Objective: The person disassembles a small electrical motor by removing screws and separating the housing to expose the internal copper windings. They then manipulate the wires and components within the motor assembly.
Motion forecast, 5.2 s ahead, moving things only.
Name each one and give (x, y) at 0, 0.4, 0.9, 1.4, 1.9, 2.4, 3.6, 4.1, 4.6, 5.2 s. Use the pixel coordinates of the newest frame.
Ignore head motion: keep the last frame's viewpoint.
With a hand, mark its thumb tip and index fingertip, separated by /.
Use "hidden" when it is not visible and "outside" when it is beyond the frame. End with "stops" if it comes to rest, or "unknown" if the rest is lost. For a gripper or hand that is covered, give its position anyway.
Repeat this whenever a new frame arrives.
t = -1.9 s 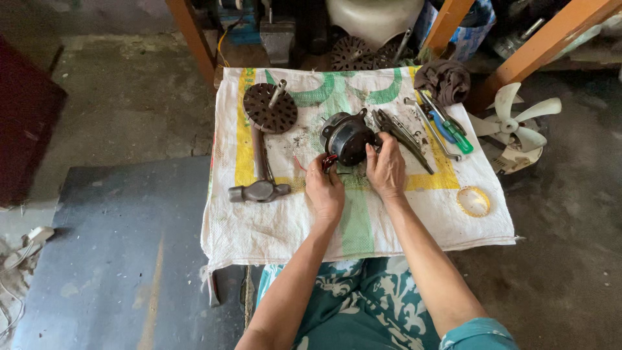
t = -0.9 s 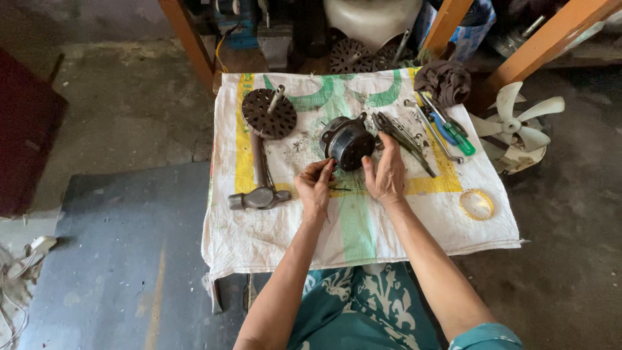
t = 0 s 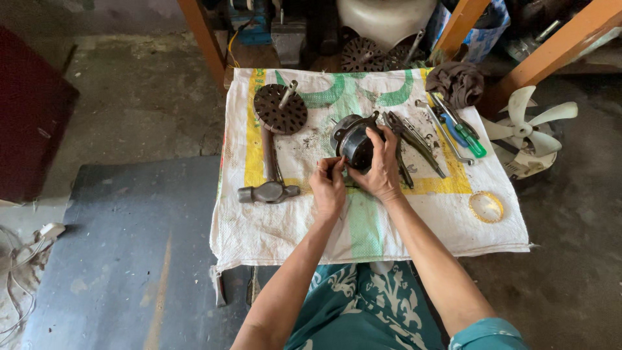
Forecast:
small black electric motor with copper windings and wires: (358, 145) (358, 147) (363, 149) (365, 150) (367, 150) (369, 148) (369, 153) stops
round black motor end cover: (343, 129) (347, 134) (351, 138) (353, 141) (356, 143) (359, 142) (360, 142) stops
dark-handled pliers: (412, 139) (412, 139) (412, 139) (412, 139) (412, 139) (412, 139) (412, 139) (402, 137) (406, 133) (370, 100)
left hand: (339, 161)/(341, 162) (326, 150)/(320, 144) (335, 126)/(337, 128) (331, 128)/(328, 123) (323, 127)/(330, 130) (350, 133)/(343, 130) (356, 153)/(339, 125) (355, 154)/(344, 126) (356, 154)/(344, 125) (358, 156)/(339, 123)
right hand: (349, 166)/(372, 128) (350, 169)/(378, 135) (357, 172)/(383, 132) (356, 170)/(386, 133) (362, 165)/(388, 130) (358, 168)/(391, 127) (381, 180)/(409, 131) (390, 170)/(400, 145) (407, 145)/(414, 141) (388, 114)/(367, 93)

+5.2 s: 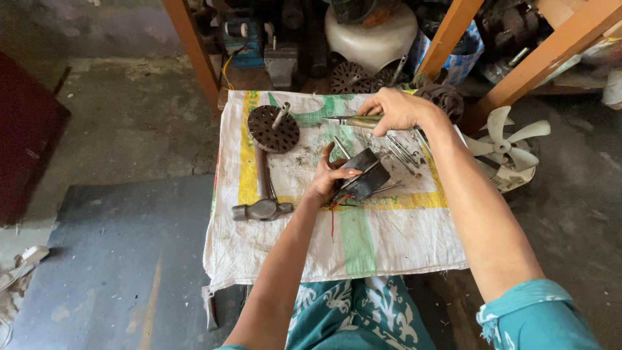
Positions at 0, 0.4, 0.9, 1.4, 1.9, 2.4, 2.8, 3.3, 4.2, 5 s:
round black motor end cover: (358, 163) (359, 164) (359, 164) (359, 164) (360, 165) (356, 162) (357, 163) (355, 161) (349, 153) (346, 152)
dark-handled pliers: (362, 122) (360, 115) (360, 123) (357, 113) (362, 126) (394, 142) (389, 157) (413, 160) stops
left hand: (352, 174)/(333, 143) (352, 173)/(332, 144) (353, 173)/(331, 145) (353, 174)/(333, 146) (355, 174)/(334, 146) (350, 170)/(331, 143) (352, 170)/(332, 142) (352, 168)/(334, 141) (342, 158)/(328, 141) (340, 152)/(324, 140)
right hand: (379, 134)/(359, 114) (376, 126)/(354, 116) (375, 130)/(354, 120) (368, 126)/(352, 110) (374, 135)/(356, 120) (393, 163)/(396, 140) (397, 175)/(394, 151) (351, 196)/(391, 158) stops

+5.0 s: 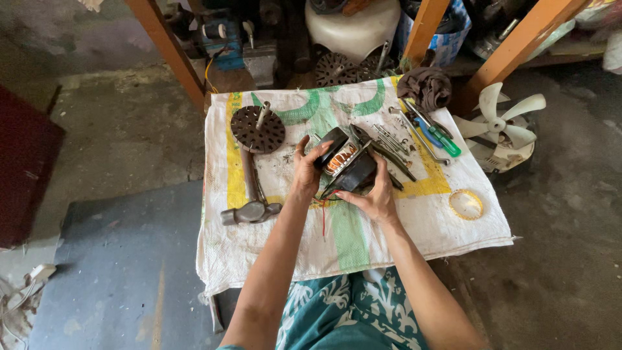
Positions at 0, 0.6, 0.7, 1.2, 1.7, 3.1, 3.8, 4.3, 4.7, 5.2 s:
round black motor end cover: (330, 147) (330, 147) (330, 147) (329, 146) (325, 143) (328, 136) (336, 147) (377, 109) (350, 126) (347, 130)
left hand: (323, 148)/(309, 136) (324, 146)/(309, 138) (323, 146)/(309, 138) (329, 138)/(310, 140) (319, 138)/(319, 134) (293, 123)/(331, 120) (312, 129)/(322, 116) (311, 144)/(314, 143) (331, 150)/(332, 156) (329, 150)/(331, 158)
right hand: (338, 194)/(371, 151) (339, 193)/(370, 152) (340, 193)/(370, 152) (339, 195)/(372, 152) (340, 195)/(370, 154) (340, 195)/(372, 151) (364, 151)/(374, 140) (395, 117)/(396, 117) (366, 127)/(375, 123) (393, 133)/(400, 127)

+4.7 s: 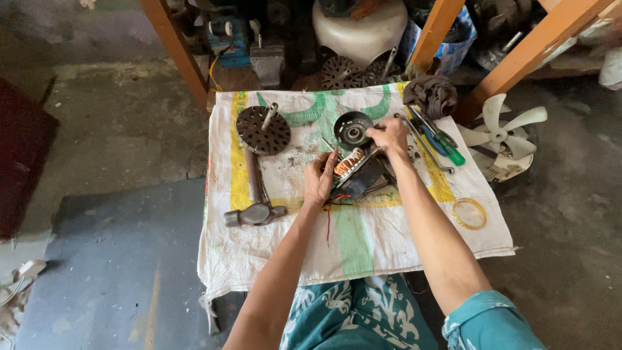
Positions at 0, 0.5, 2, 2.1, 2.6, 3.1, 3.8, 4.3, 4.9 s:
round black motor end cover: (354, 130) (351, 134) (351, 134) (351, 134) (351, 134) (351, 134) (351, 134) (353, 134) (391, 131)
bunch of long silver bolts: (395, 148) (395, 148) (390, 143) (392, 137) (362, 126) (354, 133) (357, 135) (356, 137) (390, 133)
right hand: (368, 131)/(377, 128) (395, 138)/(402, 133) (396, 146)/(401, 144) (397, 143)/(403, 140) (364, 125)/(367, 121) (355, 140)/(353, 124) (357, 133)/(373, 122) (365, 125)/(373, 119) (402, 126)/(418, 129)

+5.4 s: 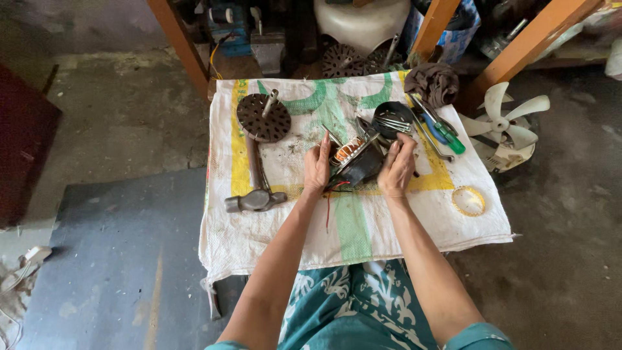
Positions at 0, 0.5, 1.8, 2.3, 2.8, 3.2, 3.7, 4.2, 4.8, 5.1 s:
small black electric motor with copper windings and wires: (357, 159) (358, 162) (350, 149) (353, 146) stops
left hand: (327, 139)/(327, 136) (358, 147)/(341, 134) (333, 134)/(323, 141) (340, 137)/(328, 141) stops
right hand: (396, 142)/(398, 136) (391, 143)/(395, 133) (366, 160)/(383, 131) (349, 159)/(371, 122) (345, 161)/(365, 124) (347, 162)/(365, 125) (346, 162)/(367, 126) (356, 155)/(370, 127) stops

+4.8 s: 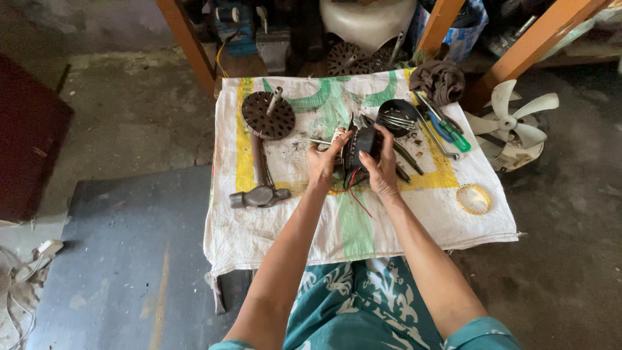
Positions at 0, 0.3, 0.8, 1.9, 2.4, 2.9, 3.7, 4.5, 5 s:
left hand: (342, 138)/(328, 138) (342, 138)/(330, 137) (342, 138)/(328, 137) (360, 177)/(360, 179) (362, 176)/(364, 179) (364, 175)/(365, 179) (351, 160)/(345, 162) (361, 132)/(355, 117) (360, 132)/(354, 117)

